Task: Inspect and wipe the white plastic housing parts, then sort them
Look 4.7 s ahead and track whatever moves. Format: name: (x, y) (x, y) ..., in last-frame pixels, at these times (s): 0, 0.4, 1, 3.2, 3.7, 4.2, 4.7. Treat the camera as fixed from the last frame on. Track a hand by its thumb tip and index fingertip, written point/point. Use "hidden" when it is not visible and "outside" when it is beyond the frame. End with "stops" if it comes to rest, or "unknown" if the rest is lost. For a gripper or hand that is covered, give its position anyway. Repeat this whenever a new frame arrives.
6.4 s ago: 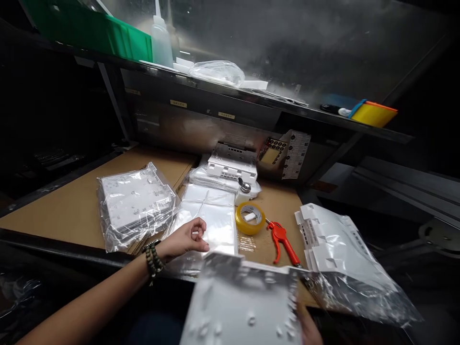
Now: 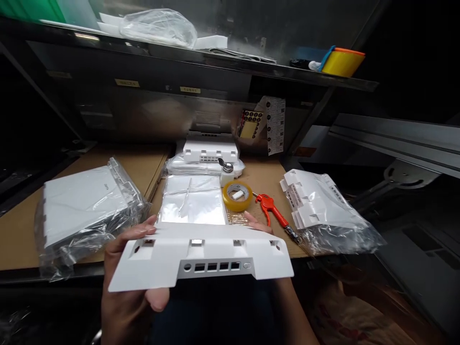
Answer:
white plastic housing cover: (203, 257) (215, 257) (215, 249) (198, 254) (205, 248) (178, 237) (153, 227)
left hand: (167, 287)/(145, 234) (141, 287)/(147, 234) (137, 259)/(146, 249) unknown

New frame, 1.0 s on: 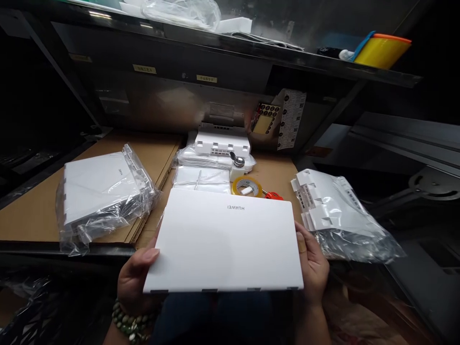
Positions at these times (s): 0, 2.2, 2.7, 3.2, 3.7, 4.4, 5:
white plastic housing cover: (226, 242) (209, 246) (216, 241) (190, 227) (166, 215) (174, 204) (178, 207)
small white wipe: hidden hidden hidden hidden (239, 158) (235, 155) (163, 219)
right hand: (295, 235)/(291, 223) (281, 245)/(279, 237) (274, 241)/(269, 229) (240, 186)/(243, 186) (243, 156)/(242, 158) (235, 155)/(233, 157) (179, 220)/(168, 214)

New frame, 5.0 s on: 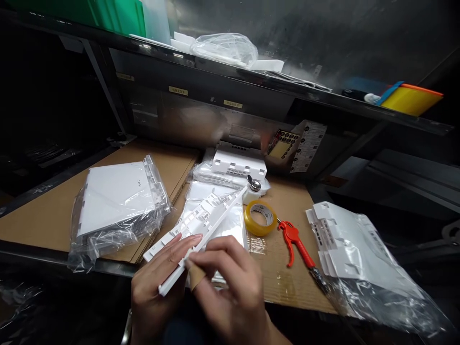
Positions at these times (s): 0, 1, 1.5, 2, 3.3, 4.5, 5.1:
white plastic housing cover: (198, 235) (195, 252) (196, 252) (226, 237) (206, 255) hidden (207, 295)
small white wipe: (188, 256) (245, 210) (269, 199) (267, 251) (189, 325) (279, 227) (204, 241)
left hand: (188, 263)/(197, 245) (187, 269)/(191, 259) (180, 276)/(190, 266) (201, 269)/(174, 219) (158, 232)/(199, 238) unknown
right hand: (203, 257)/(196, 252) (247, 216)/(241, 214) (276, 200)/(273, 201) (271, 256)/(265, 250) (213, 323)/(203, 315) (284, 232)/(279, 225) (224, 243)/(214, 238)

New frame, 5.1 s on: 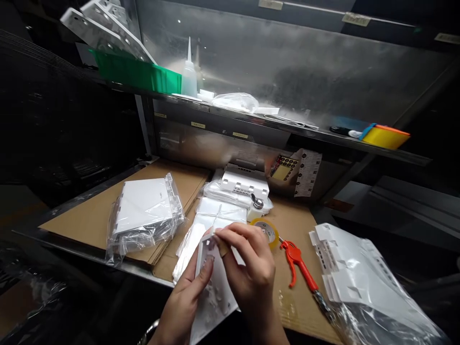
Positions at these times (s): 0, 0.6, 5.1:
white plastic housing cover: (212, 287) (216, 263) hidden
small white wipe: (215, 235) (260, 223) hidden
left hand: (212, 254)/(205, 235) (190, 242)/(192, 233) unknown
right hand: (228, 239)/(222, 232) (260, 221)/(260, 222) (287, 252)/(286, 247)

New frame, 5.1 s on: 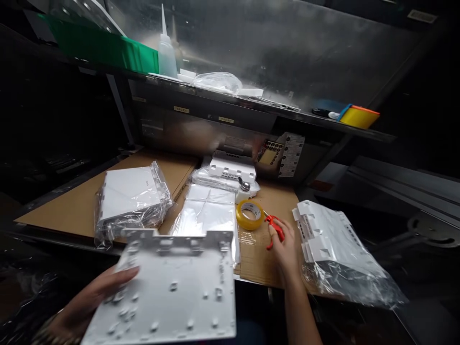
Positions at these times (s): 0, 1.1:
right hand: (269, 224)/(270, 221) (331, 276)/(310, 261)

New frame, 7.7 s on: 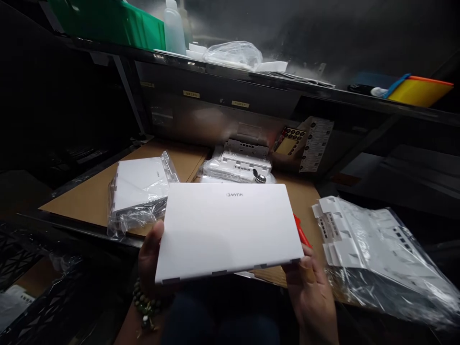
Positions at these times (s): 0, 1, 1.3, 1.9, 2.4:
white plastic housing cover: (229, 230) (228, 236) (231, 243) (234, 252) (238, 252)
left hand: (160, 222)/(181, 217) (183, 221)/(192, 215) (207, 227)/(205, 220) (214, 257)/(220, 255) (214, 258)/(222, 257)
right hand: (303, 256)/(293, 245) (297, 267)/(288, 249) (295, 267)/(286, 250) (302, 261)/(293, 249) (291, 266)/(290, 255)

